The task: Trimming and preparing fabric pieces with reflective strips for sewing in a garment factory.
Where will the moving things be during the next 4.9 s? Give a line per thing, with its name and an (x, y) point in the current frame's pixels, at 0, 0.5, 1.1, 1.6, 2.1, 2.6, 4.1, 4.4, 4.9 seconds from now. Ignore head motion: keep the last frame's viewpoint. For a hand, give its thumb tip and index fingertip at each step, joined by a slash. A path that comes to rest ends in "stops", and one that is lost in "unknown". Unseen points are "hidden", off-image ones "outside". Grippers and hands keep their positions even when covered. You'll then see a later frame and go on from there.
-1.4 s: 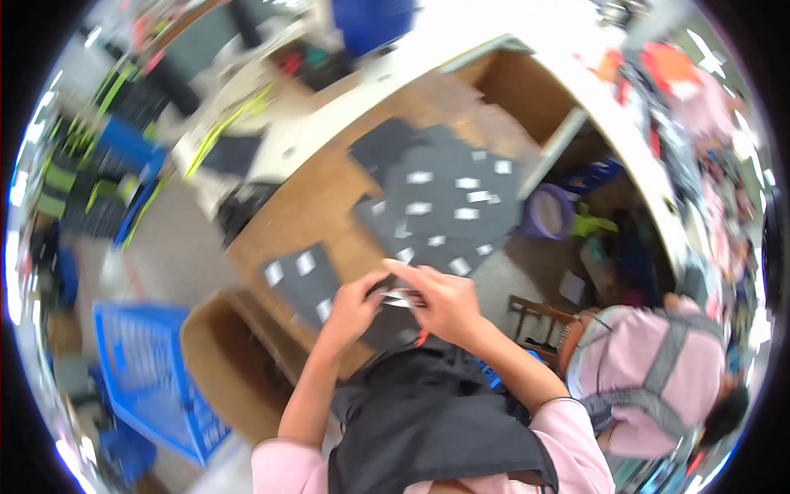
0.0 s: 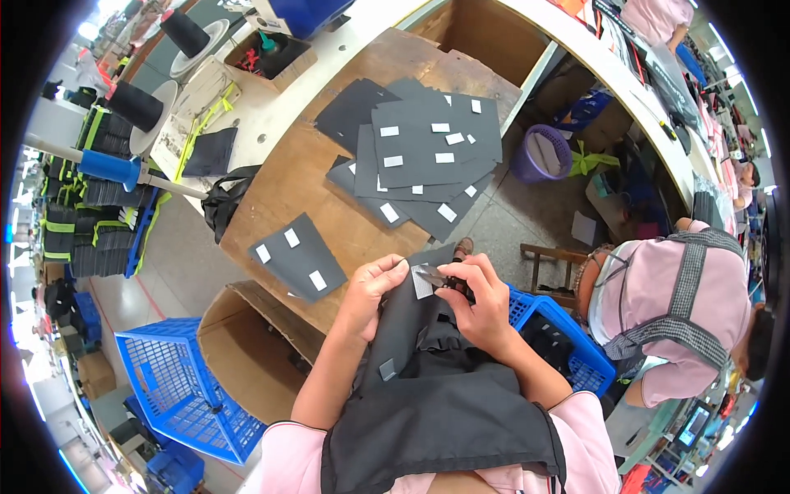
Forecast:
thread snips with orange cord: (442, 280) (445, 273) (448, 266) (456, 260) (438, 252) (428, 269) (434, 254) (444, 243) (408, 264)
dark fabric panel with reflective strips: (402, 319) (398, 309) (394, 309) (395, 307) (365, 309) (361, 309) (370, 298) (358, 294) (359, 299)
left hand: (404, 262)/(412, 269) (400, 257)/(407, 263) (399, 260)/(407, 265) (401, 263)/(409, 268) (373, 277)/(379, 271) (383, 274)/(386, 273) (297, 264)/(342, 234) (377, 271)/(371, 249) (387, 277)/(374, 258)
right hand: (441, 289)/(445, 269) (441, 283)/(444, 266) (439, 275)/(444, 255) (445, 266)/(450, 246) (429, 262)/(433, 241) (428, 277)/(425, 258) (425, 275)/(409, 251) (442, 249)/(445, 226) (415, 269)/(410, 254)

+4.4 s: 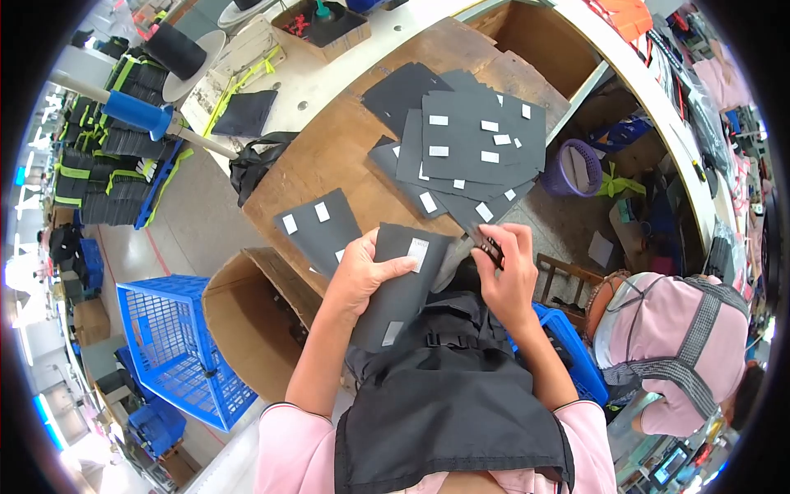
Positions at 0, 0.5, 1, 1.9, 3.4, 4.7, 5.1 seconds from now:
thread snips with orange cord: (485, 245) (447, 260) (473, 256) (451, 270) hidden (441, 206) (436, 254)
dark fabric panel with reflective strips: (397, 284) (401, 291) (415, 293) (407, 299) (408, 299) (344, 217) (344, 217)
dark fabric panel with reflective strips: (467, 137) (467, 137) (467, 137) (467, 137) (467, 137) (430, 162) (454, 220)
left hand: (415, 262)/(410, 239) (425, 270)/(414, 249) (405, 257)/(407, 236) (410, 253)/(411, 264) (394, 247)/(399, 245) (365, 206)/(359, 182) (414, 225)/(423, 224)
right hand: (481, 250)/(489, 228) (452, 266)/(452, 251) (461, 268)/(465, 263) (451, 285)/(452, 266) (423, 280)/(434, 267) (445, 208)/(442, 194) (422, 251)/(420, 239)

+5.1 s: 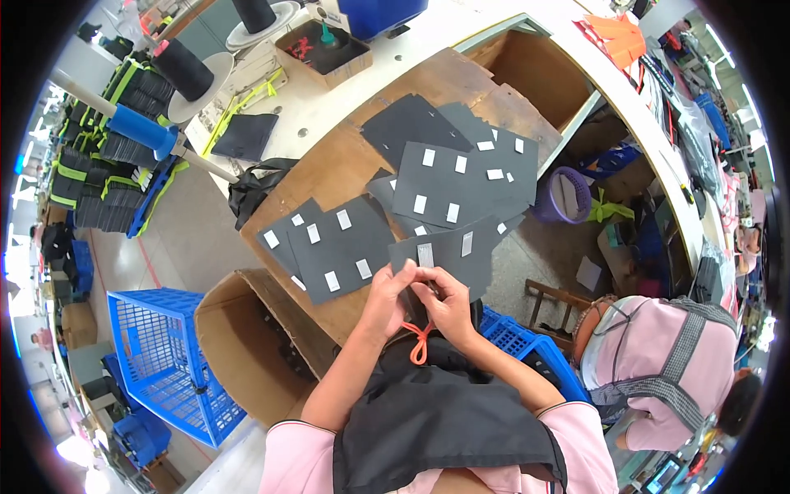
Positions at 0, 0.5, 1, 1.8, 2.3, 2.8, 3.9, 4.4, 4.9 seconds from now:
thread snips with orange cord: (428, 289) (451, 284) (453, 290) (467, 295) (465, 285) (477, 304) (445, 303) (471, 298) (467, 291)
dark fabric panel with reflective strips: (447, 257) (425, 311) (419, 323) (419, 328) (424, 315) (418, 322) (411, 334) (402, 271) (429, 285)
left hand: (409, 262)/(417, 260) (420, 264)/(430, 268) (423, 277)/(431, 279) (425, 286)/(433, 285) (417, 276)/(421, 273) (423, 299)/(425, 292) (424, 314)/(424, 304) (377, 265)/(369, 245) (398, 296)/(352, 234)
right hand: (415, 286)/(414, 275) (453, 293)/(459, 274) (456, 297)/(461, 283) (463, 303)/(468, 288) (462, 293)/(463, 275) (460, 309)/(469, 288) (458, 312)/(455, 298) (458, 309)/(459, 291) (447, 304)/(446, 288)

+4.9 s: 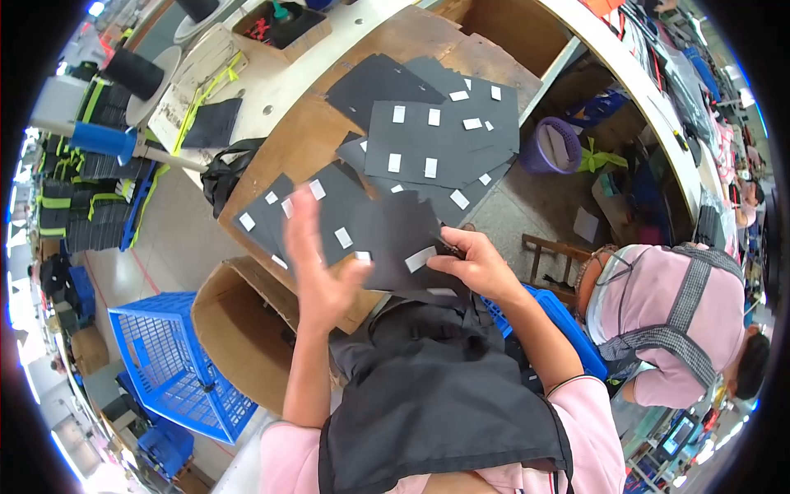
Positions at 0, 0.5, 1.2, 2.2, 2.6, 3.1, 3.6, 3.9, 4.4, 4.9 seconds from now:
thread snips with orange cord: (451, 247) (437, 263) (469, 264) (433, 191) (428, 181) (425, 212) (438, 254) (442, 260) (439, 270) (443, 276)
dark fabric panel with reflective strips: (405, 245) (412, 293) (414, 286) (319, 237) stops
dark fabric panel with reflective strips: (416, 141) (416, 141) (416, 141) (413, 137) (409, 138) (405, 239) (393, 286) (390, 294) stops
left hand: (371, 260)/(314, 200) (406, 253)/(407, 254) (411, 264)/(399, 241) (325, 234)/(272, 214) (389, 190)/(386, 186) (410, 236)/(412, 214) (415, 271)/(417, 254) (410, 288)/(415, 274) (416, 297)/(420, 285) (414, 296)/(418, 285)
right hand: (430, 264)/(427, 247) (441, 272)/(445, 250) (441, 275)/(449, 273) (440, 191)/(442, 177) (436, 185)/(437, 173) (422, 223)/(419, 201) (454, 261)/(446, 242) (453, 270)/(447, 254) (459, 279)/(449, 265) (462, 277)/(455, 264)

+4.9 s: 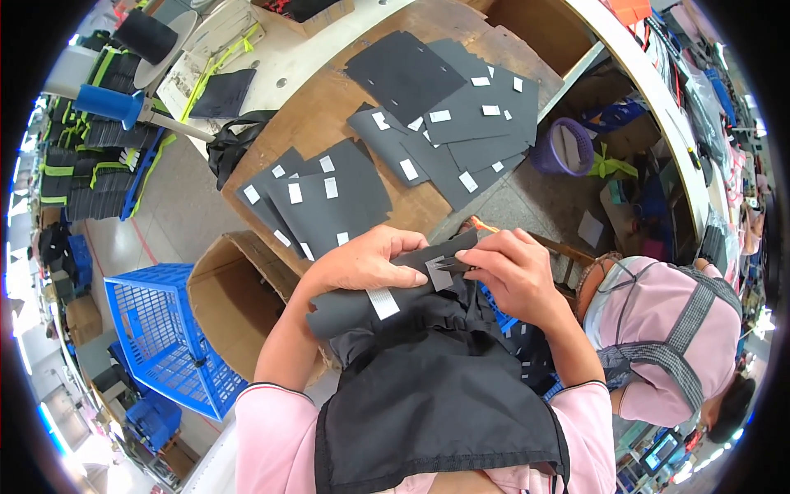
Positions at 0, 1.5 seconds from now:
thread snips with orange cord: (454, 264) (433, 275)
dark fabric panel with reflective strips: (397, 282) (387, 294)
left hand: (423, 282)/(428, 272) (404, 273)/(414, 269)
right hand: (473, 268)/(469, 253) (453, 288)/(450, 271)

